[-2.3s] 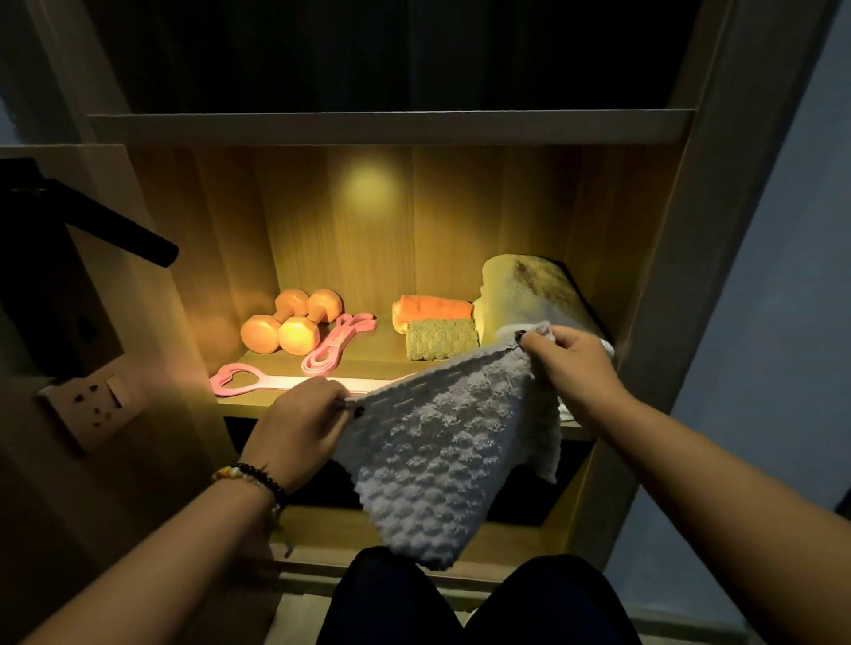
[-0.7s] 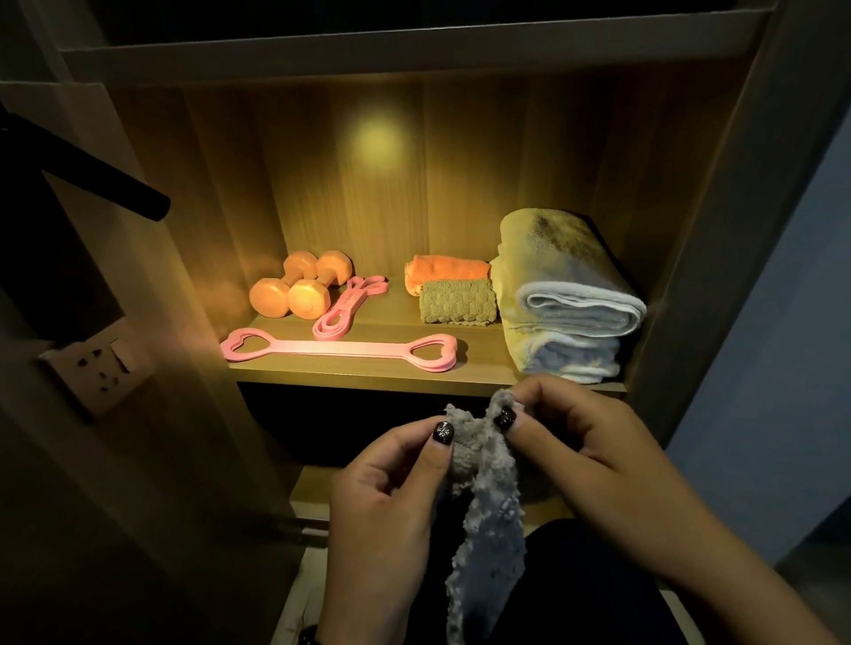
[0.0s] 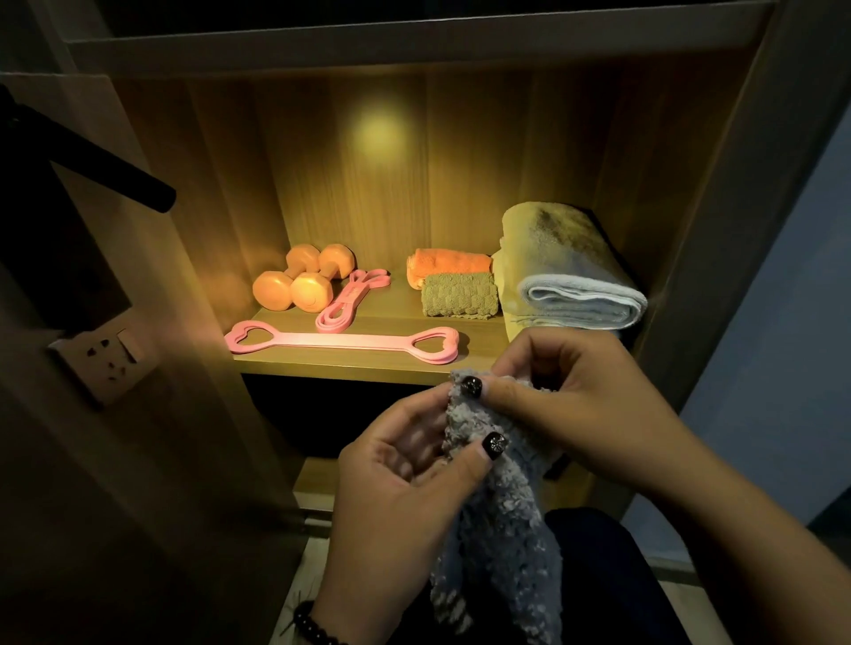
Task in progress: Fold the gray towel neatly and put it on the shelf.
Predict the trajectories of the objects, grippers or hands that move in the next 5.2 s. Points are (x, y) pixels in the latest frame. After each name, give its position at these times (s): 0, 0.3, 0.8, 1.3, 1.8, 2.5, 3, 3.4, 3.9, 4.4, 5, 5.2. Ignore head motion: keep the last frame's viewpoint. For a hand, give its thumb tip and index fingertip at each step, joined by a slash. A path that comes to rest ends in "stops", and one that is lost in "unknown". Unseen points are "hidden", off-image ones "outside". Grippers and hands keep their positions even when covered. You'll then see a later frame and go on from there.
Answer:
gray textured towel: (499, 525) (458, 460) (429, 361) (407, 395) (394, 469) (387, 587) (388, 577) (392, 574) (393, 582) (400, 571) (395, 565) (395, 573)
left hand: (495, 452)/(479, 388) (437, 351)/(424, 311) (357, 298)/(366, 271) (342, 320)/(330, 285) (338, 480)/(350, 440) outside (337, 639)/(328, 618) outside/(372, 628) (360, 643)/(362, 644) (372, 606)/(363, 597) (380, 643)/(394, 603) (390, 621)/(388, 606)
right hand: (472, 383)/(491, 392) (472, 331)/(485, 354) (447, 286)/(465, 288) (435, 295)/(442, 294) (451, 453)/(434, 428) outside/(429, 639) (439, 621)/(431, 603) outside/(413, 622) (422, 621)/(421, 640) (434, 621)/(429, 621) (428, 637)/(412, 606) (433, 607)/(424, 623)

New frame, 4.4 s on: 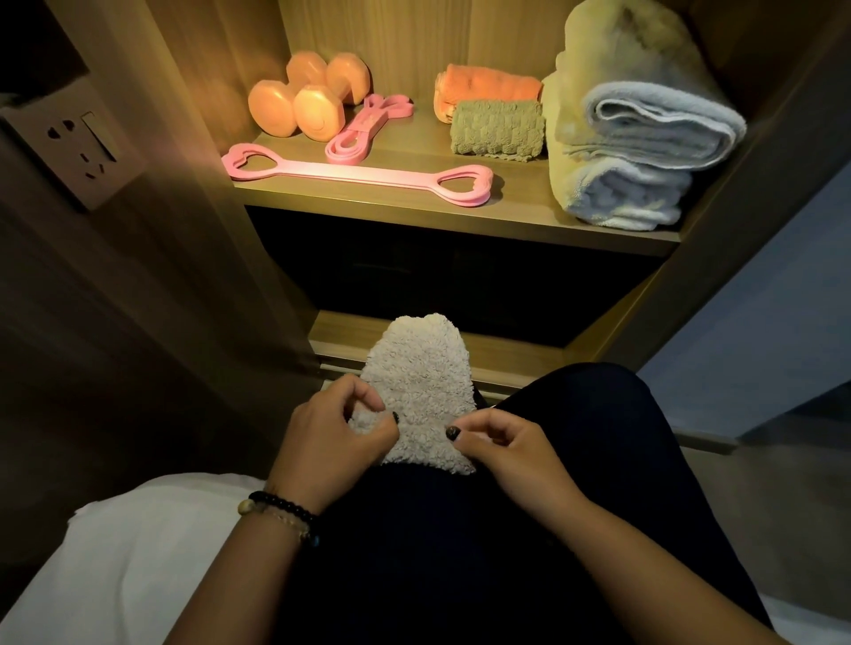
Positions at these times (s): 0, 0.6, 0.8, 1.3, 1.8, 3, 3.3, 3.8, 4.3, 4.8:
gray textured towel: (419, 395) (414, 388) (416, 394) (417, 393) (419, 389) (412, 399) (409, 394) (419, 397) (417, 397) (409, 376)
left hand: (390, 421)/(382, 413) (400, 449)/(413, 420) (411, 430)/(409, 419) (408, 407)/(372, 423) (395, 428)/(416, 416) (374, 383)/(340, 355) (386, 420)/(373, 354) (401, 411)/(379, 370) (398, 373)/(381, 395) (337, 366)/(353, 395)
right hand: (449, 438)/(446, 437) (444, 449)/(429, 424) (452, 425)/(440, 438) (450, 419)/(454, 439) (457, 470)/(434, 429) (445, 403)/(444, 403) (443, 433)/(423, 410) (436, 423)/(433, 393) (439, 401)/(435, 374) (439, 399)/(433, 358)

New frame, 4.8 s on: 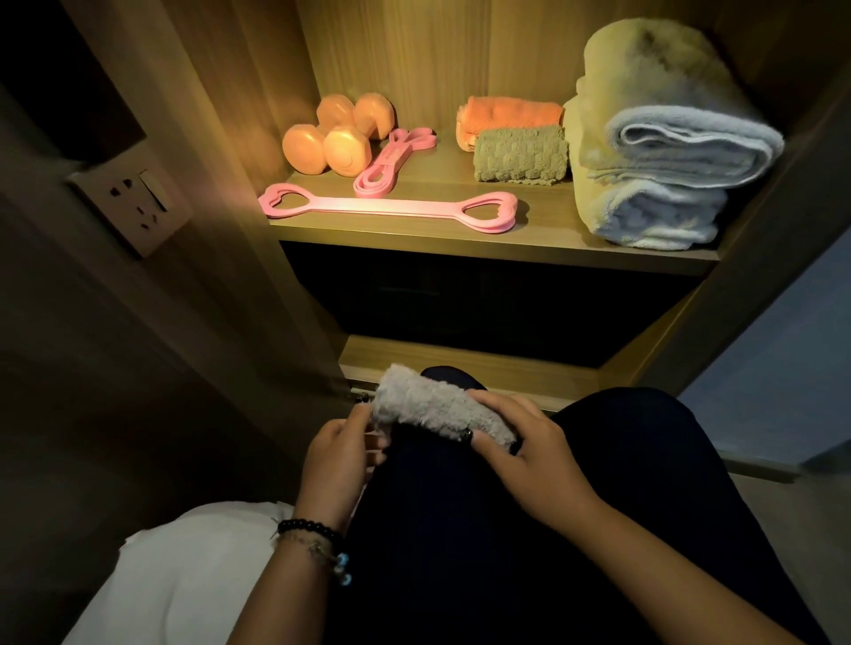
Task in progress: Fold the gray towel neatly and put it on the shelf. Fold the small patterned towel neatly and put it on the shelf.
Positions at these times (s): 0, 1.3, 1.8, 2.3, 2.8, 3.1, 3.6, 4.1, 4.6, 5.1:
gray textured towel: (440, 407) (467, 284) (522, 105) (513, 146) (507, 145) (502, 143) (521, 125) stops
left hand: (369, 398)/(385, 425) (498, 242)/(488, 265) (492, 86)/(480, 100) (486, 128)/(486, 135) (511, 170)/(475, 108) (508, 167)/(472, 118) (518, 118)/(481, 82) (576, 125)/(538, 39) (644, 274)/(648, 158) (815, 284)/outside
right hand: (471, 430)/(464, 388) (522, 235)/(511, 216) (559, 78)/(562, 74) (554, 112)/(558, 107) (549, 119)/(541, 119) (548, 120)/(541, 111) (598, 81)/(580, 69) (637, 152)/(639, 50) (708, 292)/(738, 198) outside

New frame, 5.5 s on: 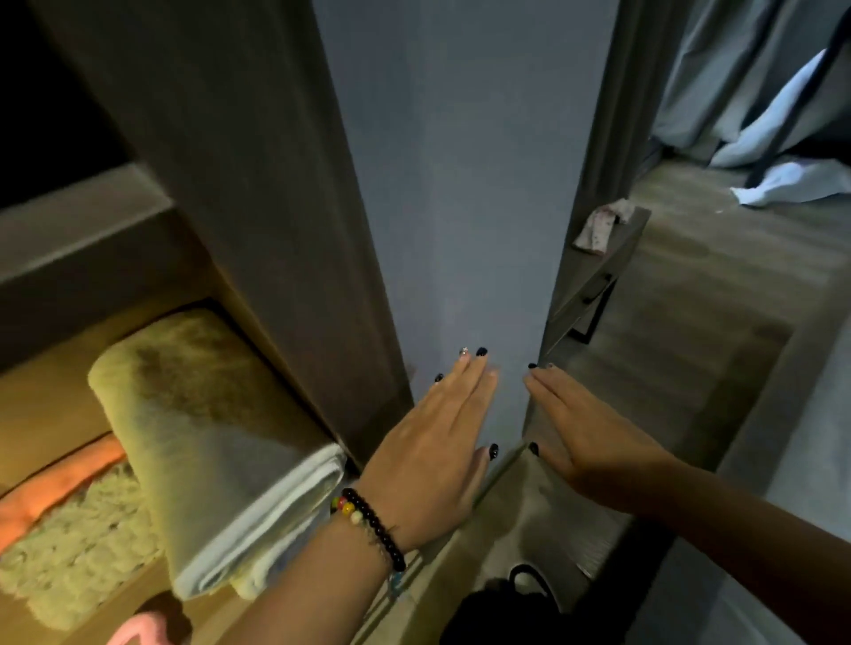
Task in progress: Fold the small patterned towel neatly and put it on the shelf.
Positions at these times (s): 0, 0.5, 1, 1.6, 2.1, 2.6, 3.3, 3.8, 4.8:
gray textured towel: hidden hidden (493, 215) (493, 215) (493, 215) (493, 215) (474, 223) (557, 95) (674, 104)
left hand: (492, 446)/(490, 366) (638, 272)/(636, 189) (713, 194)/(684, 142) (662, 151)/(642, 107) (644, 128)/(608, 104) (555, 189)/(534, 175) (522, 223)/(521, 225) (546, 83)/(537, 76) (612, 216)/(585, 221)
right hand: (529, 431)/(527, 360) (721, 287)/(725, 215) (787, 180)/(780, 136) (706, 128)/(697, 101) (687, 115)/(677, 79) (619, 145)/(600, 125) (592, 175)/(569, 164) (590, 86)/(566, 60) (658, 122)/(653, 116)

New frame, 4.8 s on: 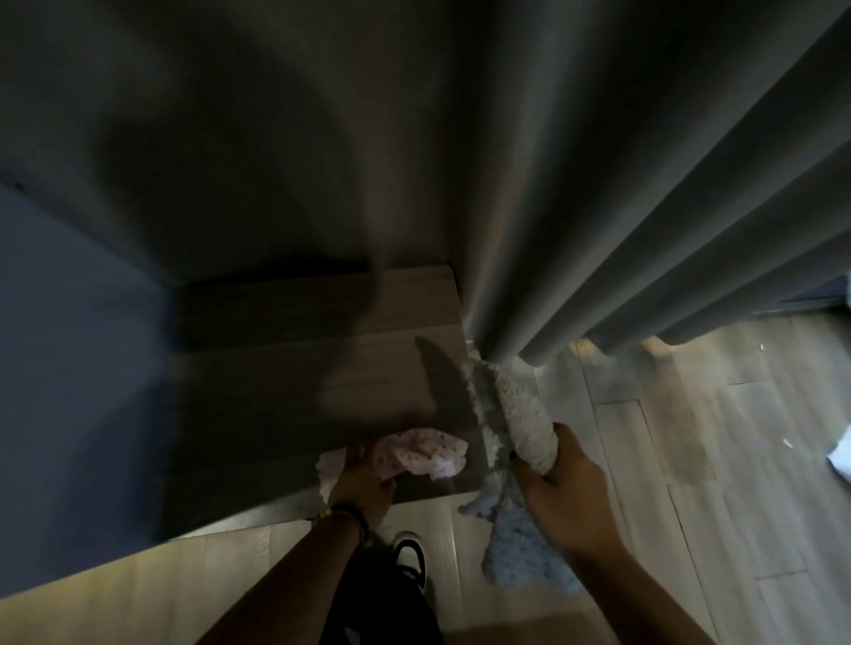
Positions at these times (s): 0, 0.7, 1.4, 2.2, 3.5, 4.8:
gray textured towel: (519, 479) (465, 500) outside hidden hidden outside
small pink patterned towel: (406, 456) (342, 461) outside hidden hidden outside
left hand: (391, 474)/(374, 439) (306, 441)/(298, 445) outside unknown
right hand: (516, 451)/(525, 431) (438, 429)/(435, 431) outside unknown

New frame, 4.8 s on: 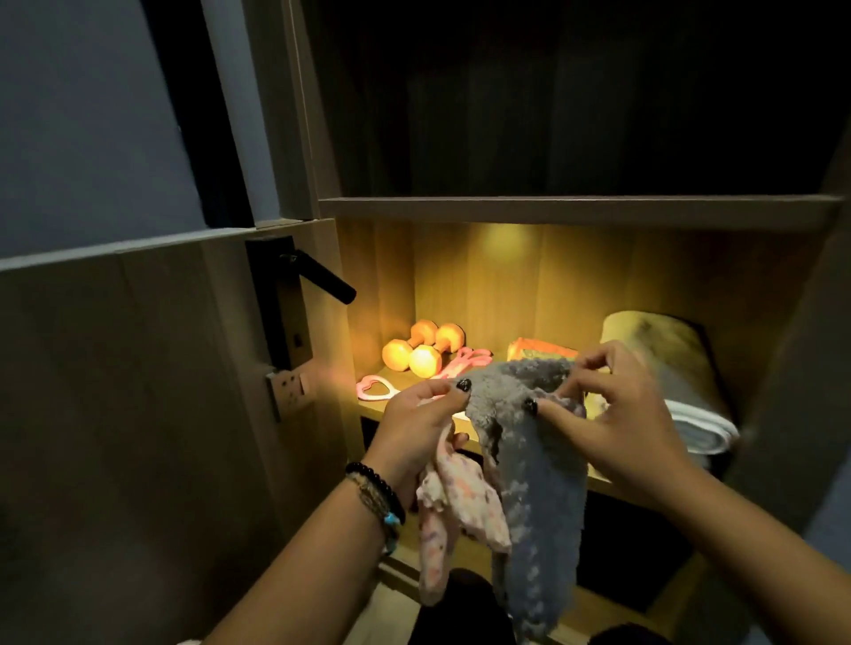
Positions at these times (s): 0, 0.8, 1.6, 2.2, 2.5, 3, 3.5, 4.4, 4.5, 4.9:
gray textured towel: (535, 479) (509, 487) (464, 428) (447, 618) outside outside outside (445, 636) (445, 633) (444, 627)
small pink patterned towel: (455, 505) (423, 470) (359, 440) (349, 620) outside outside hidden hidden hidden hidden
left hand: (470, 392)/(474, 391) (491, 372)/(491, 349) (420, 376)/(412, 370) (401, 633)/(396, 636) outside outside outside outside/(403, 632) outside/(412, 636) outside
right hand: (534, 404)/(558, 409) (507, 349)/(515, 341) (492, 366)/(498, 365) (514, 636)/(508, 634) outside outside outside outside outside outside

